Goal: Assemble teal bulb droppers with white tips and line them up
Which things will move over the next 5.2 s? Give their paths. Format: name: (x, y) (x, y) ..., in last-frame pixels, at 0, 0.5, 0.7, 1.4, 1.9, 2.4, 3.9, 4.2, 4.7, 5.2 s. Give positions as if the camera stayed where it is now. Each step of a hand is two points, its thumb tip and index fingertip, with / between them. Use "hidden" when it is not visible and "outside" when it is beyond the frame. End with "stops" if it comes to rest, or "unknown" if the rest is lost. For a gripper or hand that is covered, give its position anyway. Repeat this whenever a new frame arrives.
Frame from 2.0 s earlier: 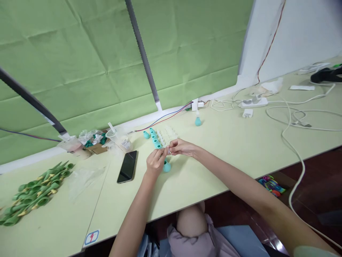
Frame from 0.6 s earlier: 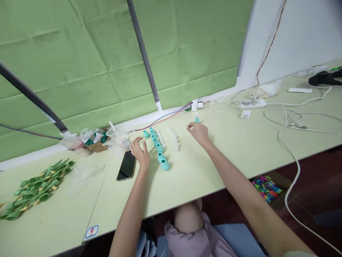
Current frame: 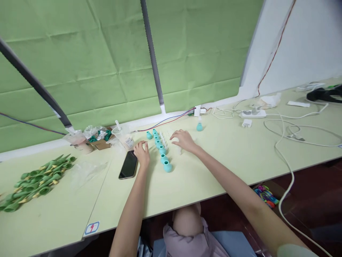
left hand: (146, 143)/(147, 142) (149, 143)/(150, 143) (149, 143)/(150, 144) (149, 144)/(150, 144) (150, 144)/(151, 144) (150, 144)/(152, 144) (157, 145)/(157, 146) stops
right hand: (173, 141)/(172, 139) (168, 144)/(168, 144) (168, 146)/(168, 145) (169, 137)/(167, 135) (169, 140)/(168, 140) (168, 142)/(168, 141) (182, 155)/(181, 157) (183, 153)/(182, 153) (182, 157)/(181, 157) (182, 157)/(180, 158)

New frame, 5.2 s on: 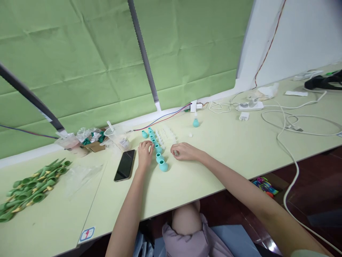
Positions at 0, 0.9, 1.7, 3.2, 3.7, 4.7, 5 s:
translucent dropper tube: (175, 152) (169, 149) (168, 147) stops
left hand: (154, 145)/(154, 146) (170, 152)/(169, 146) (168, 150)/(169, 146) (168, 149)/(168, 145) stops
right hand: (177, 156)/(175, 157) (171, 154)/(171, 153) (171, 148)/(171, 148) (171, 148)/(169, 144) (170, 148)/(170, 147) (170, 150)/(169, 141) (170, 150)/(170, 141)

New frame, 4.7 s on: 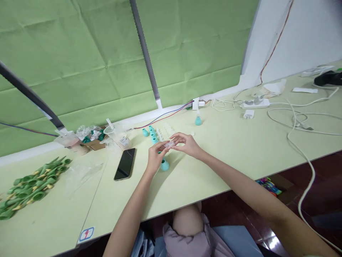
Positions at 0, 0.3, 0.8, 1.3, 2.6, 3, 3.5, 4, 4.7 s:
translucent dropper tube: (170, 144) (171, 145) (170, 142) (178, 131) (180, 132) (179, 131) (178, 132) (178, 133) (178, 135)
left hand: (170, 148)/(170, 142) (169, 147)/(170, 141) (161, 142)/(167, 139) (152, 143)/(171, 141) (162, 146)/(170, 146) (170, 154)/(174, 152) (171, 154)/(174, 153) (170, 154)/(175, 153) (176, 167)/(189, 162)
right hand: (171, 149)/(170, 139) (172, 149)/(171, 139) (172, 147)/(171, 136) (181, 133)/(179, 129) (184, 130)/(180, 129) (184, 130)/(180, 128) (183, 131)/(179, 129) (182, 132)/(179, 130) (182, 134)/(178, 132)

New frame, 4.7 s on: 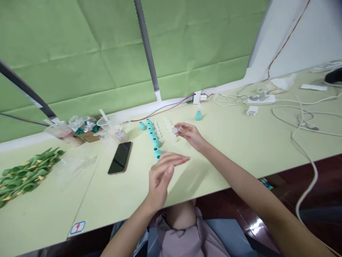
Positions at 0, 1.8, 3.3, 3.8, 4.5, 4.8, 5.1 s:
translucent dropper tube: (176, 130) (176, 138) (175, 138) (175, 134) (156, 133) (164, 135) (170, 133)
small white tip cap: (192, 129) (192, 129) (192, 129) (192, 129) (190, 128) (177, 130) (175, 131)
right hand: (180, 128)/(176, 126) (179, 136)/(174, 133) (178, 137)/(174, 134) (175, 134)/(171, 130) (190, 129)/(186, 127) (178, 129)/(178, 128) (176, 131)/(175, 128)

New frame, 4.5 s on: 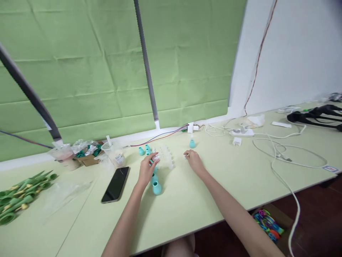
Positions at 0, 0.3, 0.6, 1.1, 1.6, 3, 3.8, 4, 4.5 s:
translucent dropper tube: (155, 158) (163, 161) (167, 159) (167, 160) (169, 162) (170, 161) (171, 163) (169, 163) (176, 154)
small white tip cap: (186, 155) (173, 157) (171, 158) (171, 159) (172, 160) (172, 160) (172, 162) (172, 162) hidden
left hand: (158, 159)/(158, 154) (165, 161)/(166, 158) (167, 162)/(168, 158) (166, 162)/(167, 157) (166, 165)/(170, 159) (170, 164)/(171, 159) (169, 167)/(172, 161) (169, 166)/(169, 156) (159, 174)/(157, 158)
right hand: (186, 156)/(182, 155) (174, 156)/(174, 156) (173, 158)/(171, 155) (172, 159)/(171, 157) (172, 161)/(171, 161) (172, 160)/(172, 158) (172, 164)/(173, 163) (171, 165)/(172, 162) (178, 153)/(176, 154)

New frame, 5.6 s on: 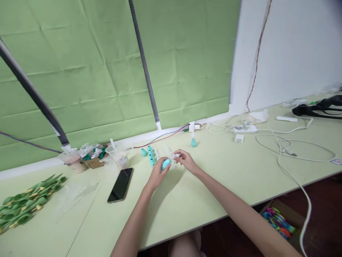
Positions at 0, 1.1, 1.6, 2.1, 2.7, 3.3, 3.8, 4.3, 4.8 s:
teal rubber bulb: (166, 164) (168, 168) (164, 166) (167, 164) (191, 149) (199, 146) (198, 146) (196, 147) (194, 148)
translucent dropper tube: (174, 157) (173, 164) (174, 161) (175, 158) (197, 142) (202, 141) (200, 139) (197, 140) (194, 142)
small white tip cap: hidden hidden hidden (178, 156) (199, 140) (202, 138) (200, 136) (197, 137) (194, 139)
left hand: (169, 165)/(169, 160) (171, 169)/(170, 157) (171, 167)/(165, 151) unknown
right hand: (174, 157)/(174, 155) (170, 165)/(171, 168) (171, 164)/(170, 154) (167, 166)/(166, 159) (188, 147)/(189, 147) (197, 147)/(200, 145) (195, 150)/(203, 140) (179, 148)/(179, 143) (162, 163)/(162, 165)

